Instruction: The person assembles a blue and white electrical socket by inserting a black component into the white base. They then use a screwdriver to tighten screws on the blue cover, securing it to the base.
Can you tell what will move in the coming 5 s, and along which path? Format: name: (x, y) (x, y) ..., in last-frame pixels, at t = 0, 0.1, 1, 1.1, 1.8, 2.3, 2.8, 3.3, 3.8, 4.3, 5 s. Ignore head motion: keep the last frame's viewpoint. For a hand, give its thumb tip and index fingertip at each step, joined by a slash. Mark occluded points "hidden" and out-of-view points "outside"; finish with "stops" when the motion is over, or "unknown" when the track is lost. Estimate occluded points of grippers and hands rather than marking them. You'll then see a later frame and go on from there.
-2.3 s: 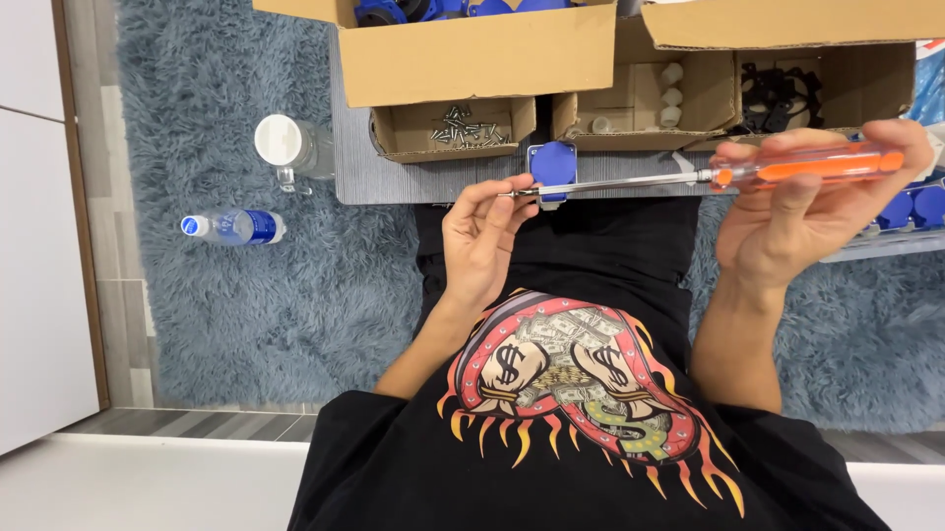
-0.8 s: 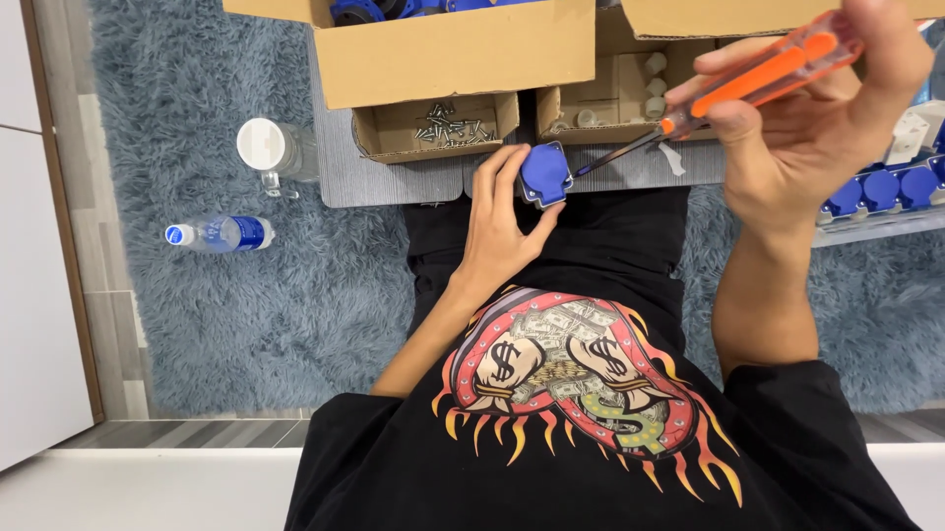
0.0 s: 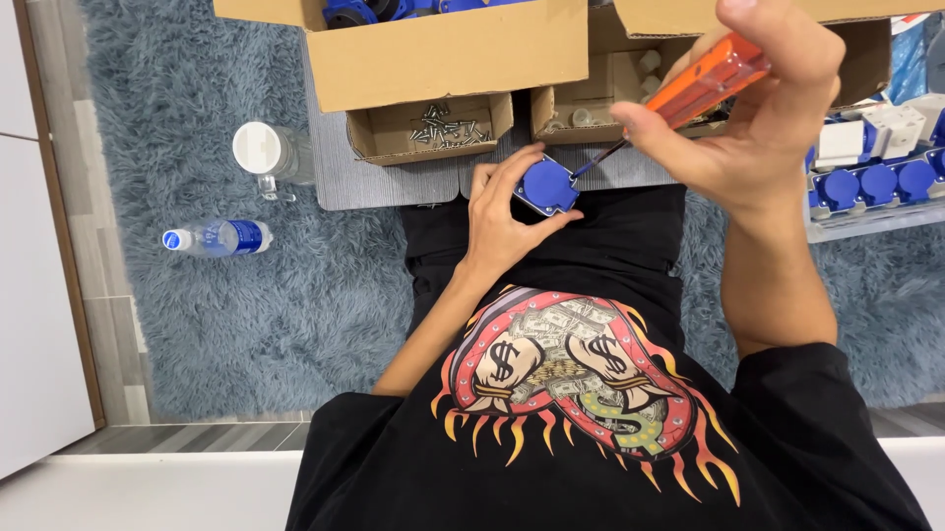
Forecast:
orange-handled screwdriver: (673, 106) (673, 105) (669, 109) (671, 109) (659, 117) (661, 118) (648, 142) (633, 142) (629, 136) (631, 156) (638, 136)
right hand: (614, 104)/(723, 17) (611, 106)/(731, 15) (612, 117)/(706, 28) (604, 108)/(704, 29) (645, 150)/(675, 46) (579, 145)/(689, 49) (659, 162)/(662, 63) (587, 149)/(621, 53) (608, 159)/(607, 74) (633, 160)/(599, 66) (593, 154)/(613, 54)

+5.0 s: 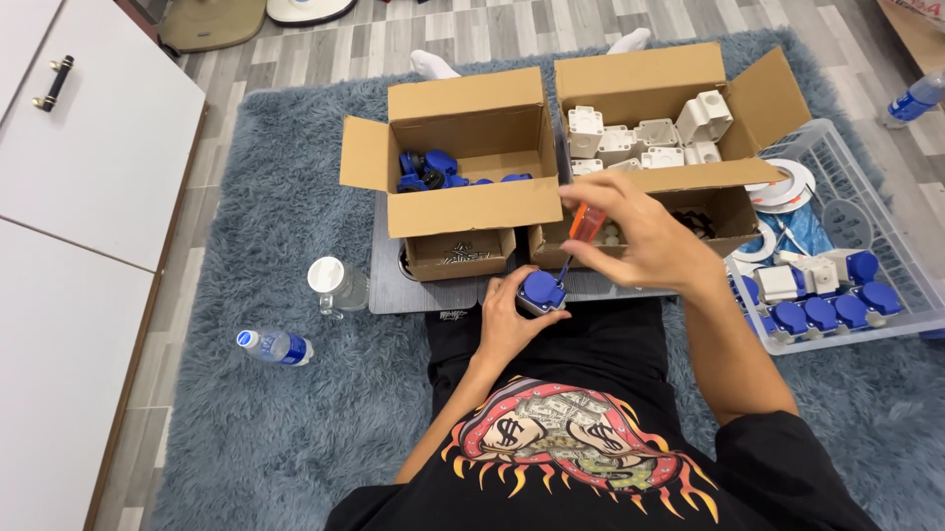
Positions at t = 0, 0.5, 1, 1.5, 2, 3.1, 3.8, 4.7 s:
orange-handled screwdriver: (582, 232) (587, 234) (590, 240) (583, 241) (582, 240) (620, 239) (566, 344) hidden
blue and white electrical socket: (540, 294) (540, 293) (541, 294) (541, 292) (541, 293) (543, 293) (536, 292) (567, 306)
left hand: (566, 316)/(535, 270) (565, 315)/(535, 270) (566, 317)/(535, 267) (569, 315)/(536, 271) (569, 315)/(536, 272) (571, 312)/(535, 273) (566, 312)/(533, 269) (572, 343)/(555, 278)
right hand: (560, 246)/(560, 191) (570, 250)/(562, 201) (566, 250)/(583, 198) (582, 257)/(574, 214) (573, 251)/(576, 210) (586, 242)/(632, 201) (560, 358)/(555, 339) (585, 319)/(579, 281)

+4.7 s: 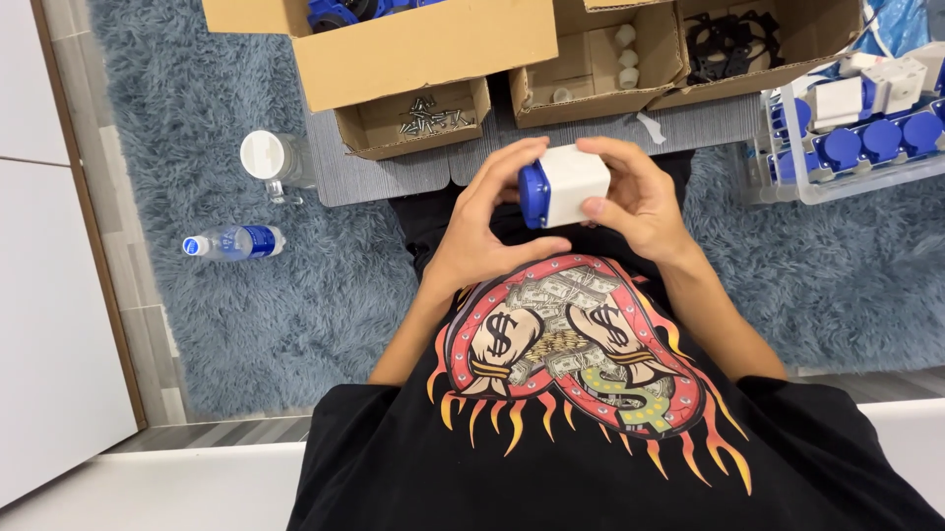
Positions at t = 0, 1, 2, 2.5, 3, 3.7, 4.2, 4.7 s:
blue and white electrical socket: (563, 187) (555, 192) (551, 187) (551, 201) (565, 211) (562, 209) (690, 175) (858, 112)
left hand: (567, 242)/(545, 155) (561, 238)/(531, 143) (551, 220)/(528, 143) (552, 231)/(541, 174) (562, 256)/(540, 159) (572, 247)/(562, 196) (563, 229)/(555, 174) (535, 223)/(533, 188)
right hand: (586, 200)/(580, 142) (560, 230)/(568, 153) (568, 231)/(574, 164) (575, 236)/(576, 220) (569, 239)/(579, 154) (579, 249)/(568, 141) (672, 219)/(732, 113) (840, 131)/(890, 104)

